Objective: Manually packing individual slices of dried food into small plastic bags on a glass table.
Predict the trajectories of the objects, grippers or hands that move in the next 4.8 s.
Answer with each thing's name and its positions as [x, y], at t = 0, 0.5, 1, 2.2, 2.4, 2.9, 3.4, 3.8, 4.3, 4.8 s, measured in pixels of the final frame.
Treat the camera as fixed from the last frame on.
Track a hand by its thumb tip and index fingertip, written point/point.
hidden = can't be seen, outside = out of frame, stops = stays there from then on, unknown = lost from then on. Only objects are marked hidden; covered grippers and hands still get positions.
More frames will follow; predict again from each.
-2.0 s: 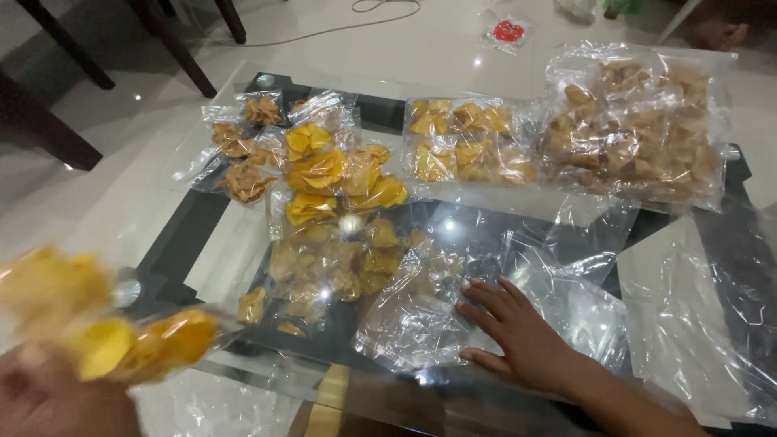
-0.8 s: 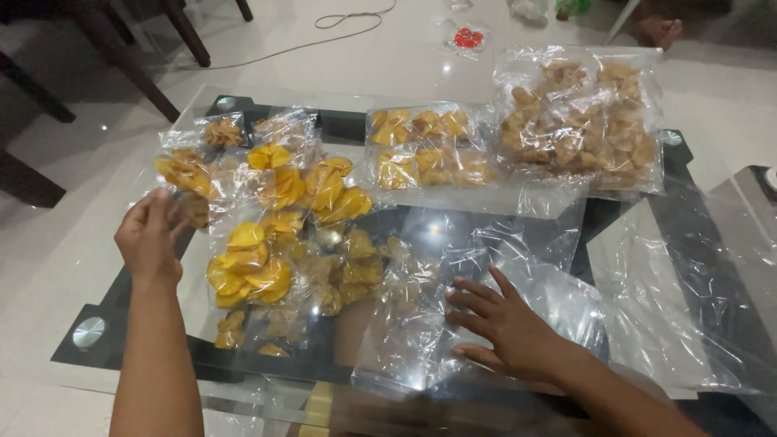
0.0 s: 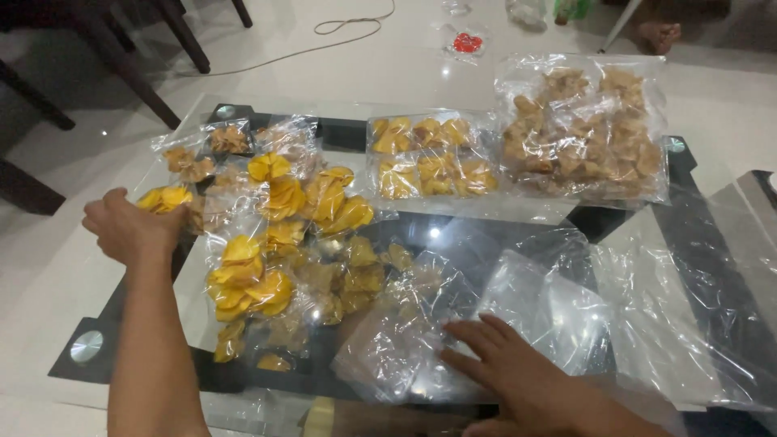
large clear plastic bag: [443, 316] [421, 321] [431, 285] [450, 292] [435, 287] [446, 291] [442, 288] [439, 296] [481, 301] [481, 301]
small packet of a few yellow chips: [240, 252] [240, 252] [240, 252] [240, 252] [240, 252] [240, 252] [240, 252] [236, 255] [422, 270] [478, 300]
left hand: [183, 206]/[127, 196] [194, 210]/[167, 191] [435, 294]/[437, 247] [458, 285]/[456, 263] [484, 278]/[480, 255] [486, 285]/[478, 262] [214, 222]/[181, 223] [209, 231]/[206, 238] [396, 224]/[395, 221] [467, 273]/[460, 267]
right hand: outside/[439, 354] [463, 428]/[459, 419] [558, 237]/[542, 229] [566, 250]/[538, 273] [545, 271]/[530, 264] [548, 280]/[533, 270] [550, 273]/[565, 224] [550, 276]/[572, 225] [525, 290]/[533, 253] [513, 279]/[511, 271]

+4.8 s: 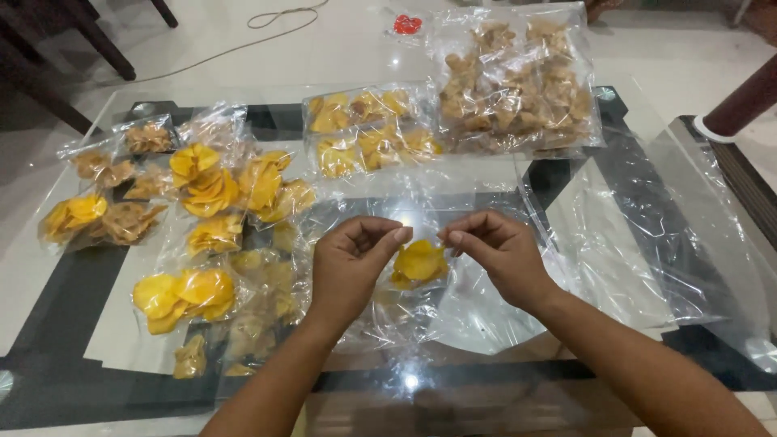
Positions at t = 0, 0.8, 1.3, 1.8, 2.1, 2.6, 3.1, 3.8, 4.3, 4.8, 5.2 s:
small packet of a few yellow chips: [419, 262] [434, 273] [436, 274] [433, 272] [433, 266] [438, 281] [436, 276] [433, 268] [432, 261] [433, 268] [433, 269]
left hand: [402, 235]/[396, 230] [421, 249]/[420, 241] [409, 246]/[385, 245] [419, 261]/[417, 227] [411, 255]/[414, 237] [417, 265]/[411, 253] [403, 242]/[401, 237] [418, 258]/[410, 228] [406, 253]/[414, 236] [411, 254]/[414, 238] [397, 246]/[404, 243]
right hand: [453, 237]/[451, 230] [472, 243]/[469, 229] [479, 240]/[499, 224] [476, 253]/[475, 224] [475, 253]/[471, 241] [476, 257]/[480, 247] [480, 238]/[478, 224] [463, 261]/[463, 225] [466, 256]/[464, 233] [471, 250]/[464, 235] [478, 243]/[478, 236]

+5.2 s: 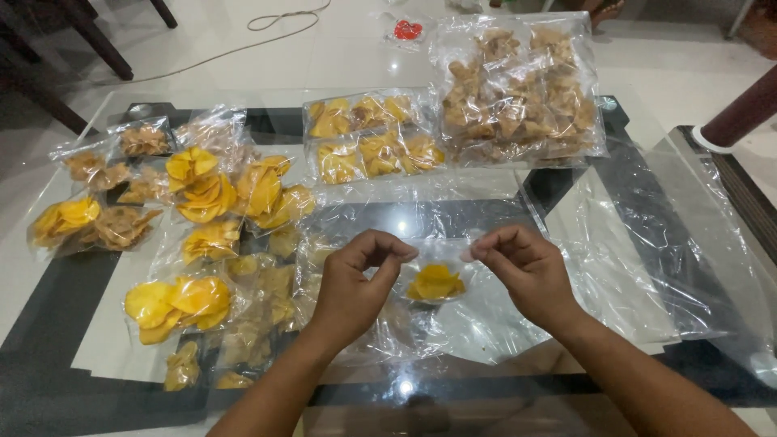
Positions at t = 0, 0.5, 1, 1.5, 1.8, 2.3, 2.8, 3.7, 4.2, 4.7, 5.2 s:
large clear plastic bag: [419, 273] [419, 273] [419, 273] [419, 273] [419, 273] [419, 273] [419, 273] [436, 276] [437, 275] [433, 269] [413, 280]
small packet of a few yellow chips: [435, 280] [435, 279] [440, 276] [439, 271] [434, 266] [433, 272] [434, 277] [553, 204] [569, 218] [543, 230] [478, 277]
left hand: [399, 257]/[406, 254] [417, 275]/[412, 235] [421, 276]/[420, 234] [416, 272]/[416, 232] [412, 269]/[416, 239] [414, 264]/[418, 249] [418, 289]/[418, 266] [444, 288]/[420, 254] [415, 274]/[414, 260] [422, 276]/[413, 248] [481, 281]/[483, 241]
right hand: [480, 253]/[479, 247] [465, 276]/[463, 238] [475, 263]/[473, 222] [477, 257]/[480, 224] [473, 261]/[468, 236] [465, 265]/[460, 241] [457, 278]/[453, 262] [587, 197]/[591, 184] [602, 212]/[604, 202] [584, 217]/[576, 207] [503, 258]/[493, 246]

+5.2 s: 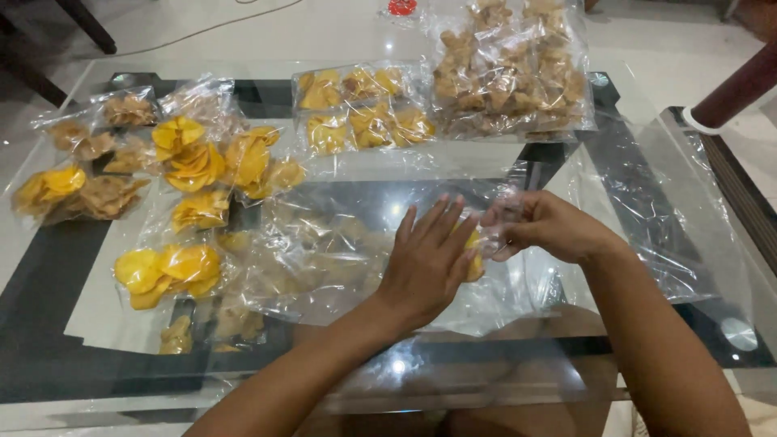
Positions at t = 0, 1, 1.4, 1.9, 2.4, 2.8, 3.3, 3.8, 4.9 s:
large clear plastic bag: [407, 249] [487, 279] [486, 280] [477, 276] [476, 275] [475, 276] [477, 279] [493, 265] [488, 236]
small packet of a few yellow chips: [471, 252] [343, 247] [334, 264] [325, 280] [327, 268] [319, 266] [319, 269] [344, 285] [360, 268]
left hand: [473, 252]/[476, 214] [594, 337]/[628, 304] [396, 246]/[407, 218] [336, 257]/[333, 239] [344, 249]/[329, 220] [346, 249]/[322, 210] [344, 247]/[327, 220] [377, 293]/[375, 270] [194, 181]/[194, 180]
right hand: [496, 233]/[487, 222] [426, 297]/[399, 260] [413, 306]/[388, 292] [386, 313]/[379, 304] [383, 315]/[369, 288] [383, 311]/[361, 299] [391, 293]/[374, 267] [418, 296]/[400, 247] [524, 256]/[495, 196]

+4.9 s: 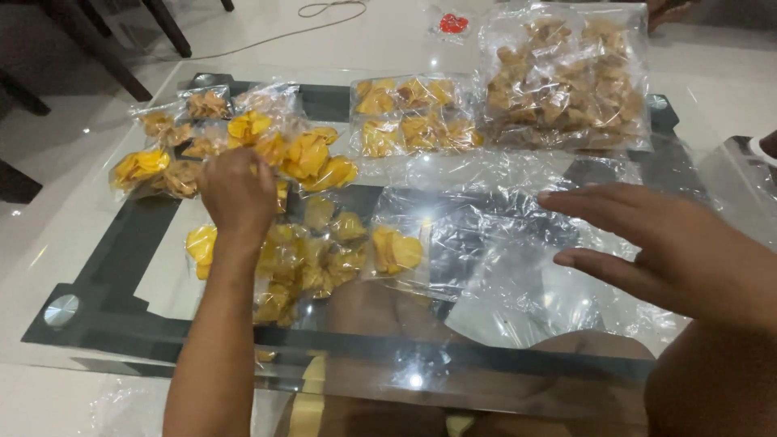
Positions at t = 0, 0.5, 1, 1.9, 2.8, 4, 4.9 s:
full packet of large yellow chips: [262, 152] [467, 230] [478, 275] [488, 291] [485, 285] [491, 270] [478, 198]
left hand: [257, 166]/[258, 165] [418, 157]/[422, 158] [453, 223]/[452, 204] [440, 245]/[461, 238] [463, 252]/[463, 229] [461, 239]/[459, 208] [458, 231]/[462, 209]
right hand: [575, 266]/[550, 203] [529, 212]/[513, 152] [487, 222]/[479, 217] [520, 246]/[504, 236] [517, 249]/[499, 232] [521, 248]/[509, 234] [511, 265]/[502, 249]

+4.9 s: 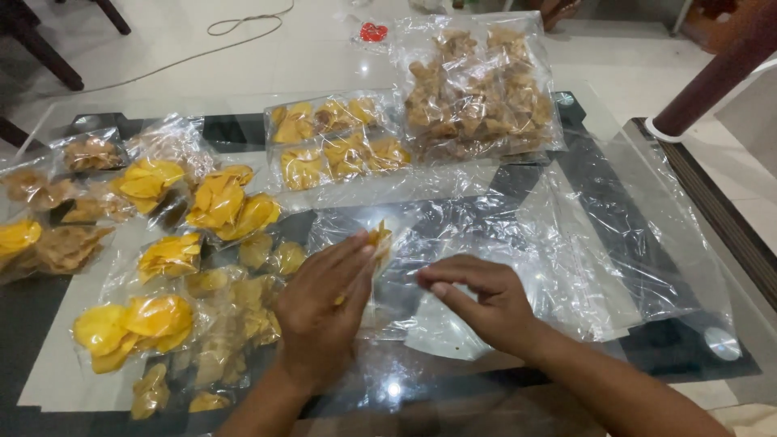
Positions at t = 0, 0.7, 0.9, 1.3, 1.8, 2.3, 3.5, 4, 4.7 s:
large clear plastic bag: [474, 261] [474, 261] [474, 261] [474, 261] [474, 261] [474, 261] [475, 281] [473, 305] [479, 313]
full packet of large yellow chips: [374, 246] [377, 243] [389, 238] [595, 144] [595, 200] [629, 206] [577, 252] [448, 264] [394, 242]
left hand: [372, 271]/[370, 248] [437, 307]/[427, 272] [444, 324]/[436, 284] [371, 262]/[346, 227] [377, 270]/[346, 225] [397, 285]/[369, 236] [512, 250]/[515, 234] [561, 315]/[568, 303] [405, 265]/[389, 220]
right hand: [435, 292]/[423, 278] [433, 263]/[415, 267] [442, 251]/[432, 255] [643, 158]/[638, 160] [643, 213]/[638, 214] [681, 227]/[674, 227] [631, 268]/[626, 265] [523, 282]/[508, 264] [402, 255]/[402, 264]

